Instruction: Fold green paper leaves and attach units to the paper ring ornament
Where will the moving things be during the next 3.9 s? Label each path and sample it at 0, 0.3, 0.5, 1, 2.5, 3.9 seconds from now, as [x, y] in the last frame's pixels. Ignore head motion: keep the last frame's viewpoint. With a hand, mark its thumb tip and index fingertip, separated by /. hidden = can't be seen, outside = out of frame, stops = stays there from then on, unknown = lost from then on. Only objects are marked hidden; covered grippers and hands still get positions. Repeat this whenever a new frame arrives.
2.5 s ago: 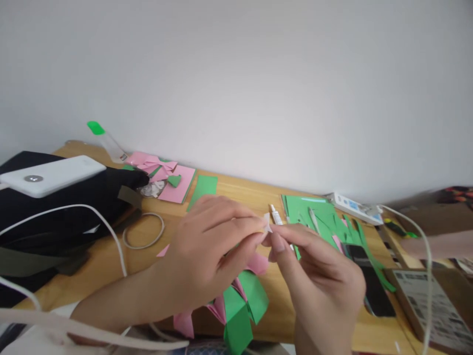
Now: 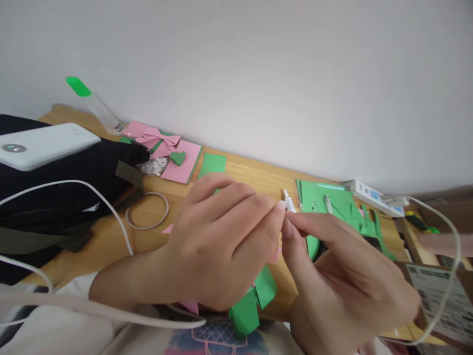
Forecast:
small white double-sided tape strip: [282, 207] [283, 210] [282, 213] [288, 215] [292, 216] [284, 206]
left hand: [274, 227]/[281, 220] [277, 221]/[278, 221] [276, 216]/[282, 221] [265, 211]/[288, 211] [279, 217]/[283, 237] [271, 208]/[275, 222]

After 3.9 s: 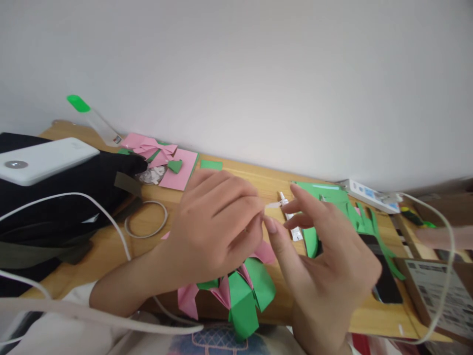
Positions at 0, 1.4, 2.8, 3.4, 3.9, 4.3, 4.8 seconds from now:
pink and green paper ring ornament: [223, 264] [223, 264] [223, 264] [223, 264] [223, 264] [258, 270] [256, 270]
small white double-sided tape strip: [272, 206] [268, 207] [289, 270] [270, 276] [268, 274] [267, 271] [260, 262]
left hand: [259, 208]/[265, 221] [254, 210]/[258, 222] [276, 270]/[261, 264] [250, 250]/[245, 255] [262, 254]/[248, 262] [260, 252]/[246, 263] [260, 249]/[250, 260]
right hand: [267, 221]/[284, 193] [286, 218]/[287, 216] [300, 273]/[299, 284] [279, 283]/[280, 288] [277, 283]/[275, 283] [276, 279]/[274, 280] [269, 270]/[266, 268]

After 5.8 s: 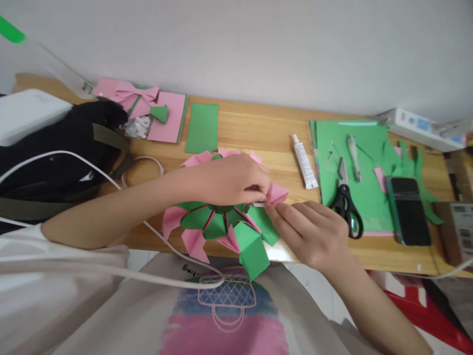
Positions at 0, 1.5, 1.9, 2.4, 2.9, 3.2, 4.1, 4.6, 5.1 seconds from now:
small white double-sided tape strip: [259, 204] hidden [261, 207] [263, 207] [257, 202] [251, 207] [252, 208] [252, 209] [247, 206]
left hand: [264, 194]/[252, 206] [261, 196]/[247, 207] [252, 204]/[250, 209] [258, 218]/[257, 215] [250, 213]/[254, 206] [247, 207]/[242, 215] [247, 208]/[247, 216] [247, 210]/[245, 216] [244, 207]/[240, 221]
right hand: [276, 215]/[267, 208] [271, 212]/[271, 215] [281, 222]/[273, 219] [267, 212]/[265, 213] [260, 205]/[259, 214] [251, 211]/[249, 220] [248, 217]/[247, 224] stops

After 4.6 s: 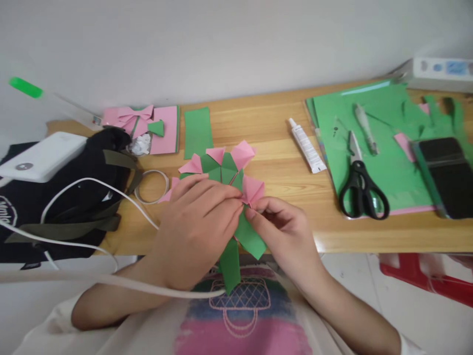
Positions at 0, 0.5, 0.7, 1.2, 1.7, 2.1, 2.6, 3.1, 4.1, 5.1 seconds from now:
small white double-sided tape strip: [246, 203] [241, 201] [241, 201] [241, 201] [236, 200] [231, 199] [225, 198] [146, 137] hidden hidden
left hand: [240, 205]/[241, 211] [237, 202]/[237, 217] [235, 202]/[238, 218] [233, 201]/[238, 213] [238, 203]/[243, 215] [240, 203]/[247, 217] [215, 193]/[222, 198] [146, 135]/[146, 135] [145, 140]/[138, 133] [195, 182]/[204, 178]
right hand: [244, 213]/[246, 218] [245, 212]/[247, 217] [243, 212]/[246, 219] [243, 210]/[246, 217] [243, 207]/[246, 216] [244, 205]/[251, 216] [247, 204]/[249, 212] [248, 198]/[244, 209] [246, 196]/[239, 202] [251, 195]/[249, 199]

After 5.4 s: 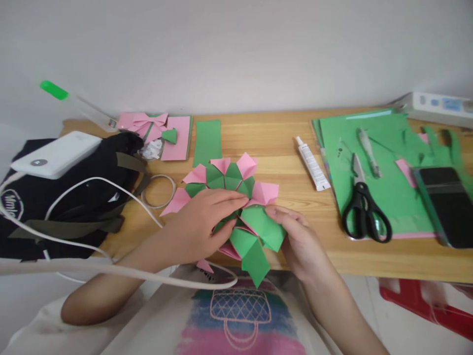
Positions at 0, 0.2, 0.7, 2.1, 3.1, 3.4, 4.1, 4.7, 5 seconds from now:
pink and green paper ring ornament: [225, 209] [226, 208] [228, 207] [227, 206] [229, 214] [228, 215] [221, 216] [215, 225] [233, 223]
left hand: [233, 217]/[251, 205] [237, 216]/[257, 205] [236, 215]/[268, 207] [251, 217]/[260, 201] [260, 210]/[256, 220] [259, 208]/[256, 223] unknown
right hand: [265, 209]/[263, 214] [265, 209]/[265, 212] [267, 206]/[265, 210] [269, 209]/[264, 206] [259, 209]/[249, 210] [259, 209]/[253, 216] [257, 209]/[264, 223] [249, 205]/[257, 208] [282, 201]/[277, 205]

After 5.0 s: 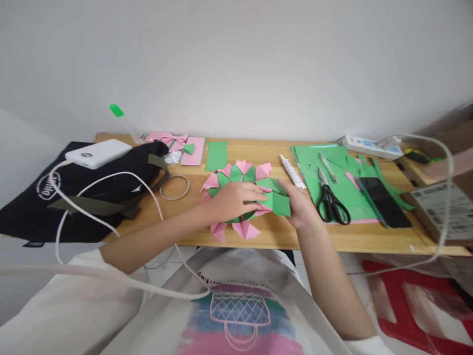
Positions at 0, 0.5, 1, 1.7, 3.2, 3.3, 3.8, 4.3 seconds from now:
pink and green paper ring ornament: [241, 199] [245, 195] stops
left hand: [262, 207]/[269, 206] [259, 197]/[265, 196] [248, 198]/[261, 186] [253, 177]/[255, 180] [263, 179]/[252, 177] [264, 180]/[252, 177] [262, 182]/[251, 180] [262, 173]/[250, 179]
right hand: [274, 178]/[271, 185] [265, 196]/[265, 194] [263, 186]/[263, 188] [261, 189]/[262, 191] [277, 173]/[284, 193] [279, 172]/[285, 193] [266, 187]/[264, 192] [265, 187]/[268, 197]

